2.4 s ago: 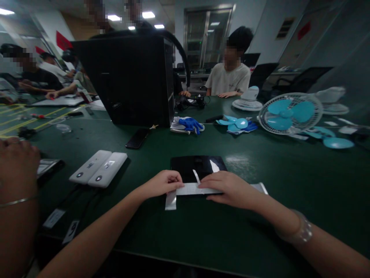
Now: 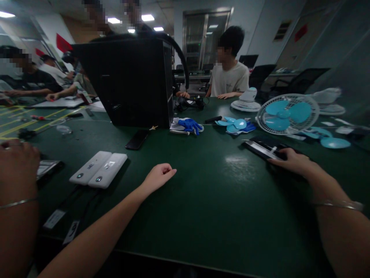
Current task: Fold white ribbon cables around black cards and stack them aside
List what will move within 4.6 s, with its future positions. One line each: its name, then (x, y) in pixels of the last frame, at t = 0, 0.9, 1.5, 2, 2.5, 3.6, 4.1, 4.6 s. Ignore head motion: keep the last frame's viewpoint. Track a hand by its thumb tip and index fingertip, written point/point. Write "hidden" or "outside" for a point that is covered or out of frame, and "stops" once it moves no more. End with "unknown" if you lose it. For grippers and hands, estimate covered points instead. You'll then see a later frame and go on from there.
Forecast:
white ribbon cable: (271, 155) (322, 161) (322, 163) (224, 161) (218, 172) (224, 186) stops
glossy black plate: (279, 154) (331, 160) (333, 161) (333, 161) (333, 161) (327, 157) stops
left hand: (177, 170)/(172, 176) (177, 170)/(172, 176) (177, 170)/(172, 176) (175, 164)/(184, 168) (171, 159)/(181, 177) (184, 181)/(180, 184) (184, 183)/(182, 186) (184, 186)/(183, 187)
right hand: (267, 157)/(281, 152) (315, 160)/(337, 166) (318, 163)/(339, 167) (230, 167)/(222, 157) (221, 177)/(211, 166) (304, 154)/(321, 157) (312, 155)/(335, 163) (311, 157)/(330, 162)

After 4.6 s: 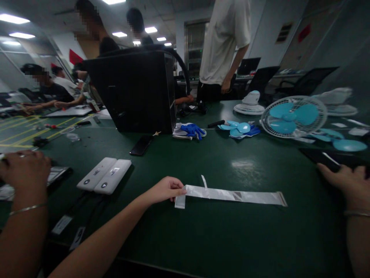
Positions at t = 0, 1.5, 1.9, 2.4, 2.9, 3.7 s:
white ribbon cable: (229, 195) (221, 203) (201, 187) (202, 189) (201, 189) (210, 188)
glossy black plate: (340, 162) (198, 177) stops
left hand: (187, 192)/(186, 194) (186, 194)/(184, 195) (184, 187)/(184, 184) (182, 188)/(181, 188) (181, 179)/(178, 182) (180, 176)/(175, 184)
right hand: (320, 161)/(343, 166) (211, 193)/(200, 176) (212, 192)/(198, 187) (210, 193)/(199, 189) (209, 199)/(197, 192) (209, 203)/(197, 171)

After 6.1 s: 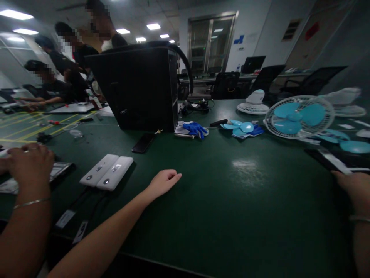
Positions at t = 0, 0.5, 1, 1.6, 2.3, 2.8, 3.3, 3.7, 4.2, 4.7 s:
white ribbon cable: hidden hidden (309, 157) (220, 191) (222, 188) (223, 187) (224, 194) (221, 202) (222, 204) (224, 214)
glossy black plate: hidden hidden (348, 166) (348, 166) (344, 163) (299, 158) (262, 154) (220, 163) (213, 167) (194, 179)
left hand: (181, 175)/(175, 183) (181, 175)/(176, 183) (180, 172)/(178, 181) (188, 187)/(190, 178) (184, 177)/(184, 185) (184, 179)/(186, 187) (188, 192)/(185, 196) (186, 200)/(184, 201) (186, 197)/(187, 196) (185, 193)/(184, 195)

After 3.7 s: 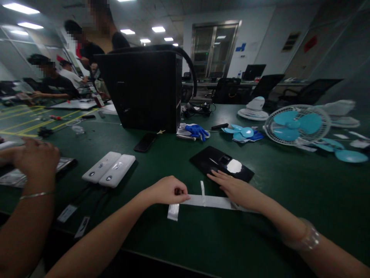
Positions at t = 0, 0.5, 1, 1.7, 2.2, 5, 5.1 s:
white ribbon cable: (223, 202) (224, 205) (225, 214) (204, 196) (199, 196) (285, 159) (286, 159)
glossy black plate: (222, 165) (215, 169) (198, 179) (333, 170) stops
left hand: (189, 199)/(186, 201) (189, 197)/(189, 196) (188, 192)/(186, 195) (186, 195)/(178, 189) (184, 173)/(174, 180) (174, 169)/(178, 171) (175, 168)/(179, 168)
right hand: (222, 188)/(208, 174) (215, 188)/(211, 161) (213, 200)/(200, 180) (207, 205)/(195, 197) (204, 213)/(191, 201) unknown

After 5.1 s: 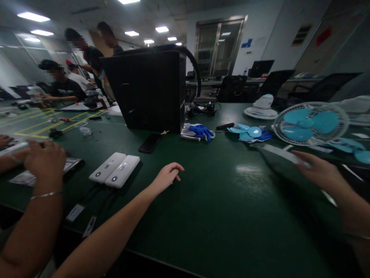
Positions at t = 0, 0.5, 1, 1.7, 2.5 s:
white ribbon cable: (298, 161) (223, 198) (229, 199) (230, 200) (230, 224)
glossy black plate: (356, 175) (356, 175) (348, 174) (341, 174) (202, 187)
left hand: (179, 170)/(183, 170) (193, 193)/(197, 191) (194, 189)/(198, 192) (194, 198)/(200, 194) (192, 215)/(191, 213)
right hand: (284, 161)/(283, 151) (239, 187)/(230, 170) unknown

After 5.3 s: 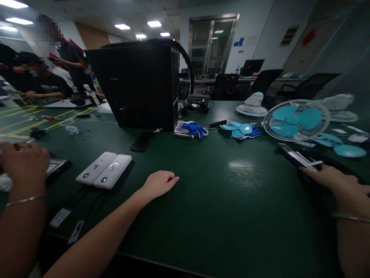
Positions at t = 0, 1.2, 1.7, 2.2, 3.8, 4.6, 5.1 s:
white ribbon cable: (306, 163) (327, 170) (302, 155) (209, 185) (225, 207) (217, 195) (208, 186)
glossy black plate: (313, 162) (355, 174) (355, 174) (355, 174) (252, 162) (206, 177) (206, 177)
left hand: (179, 178)/(172, 186) (179, 179)/(173, 186) (181, 174)/(183, 171) (186, 182)/(188, 173) (189, 197)/(185, 196) (187, 190)/(183, 191) (183, 178)/(184, 181)
right hand: (304, 163)/(329, 168) (318, 168)/(344, 174) (300, 160)/(298, 154) (219, 191)/(204, 179) (246, 170)/(248, 152) (228, 184)/(218, 164) (218, 192)/(204, 185)

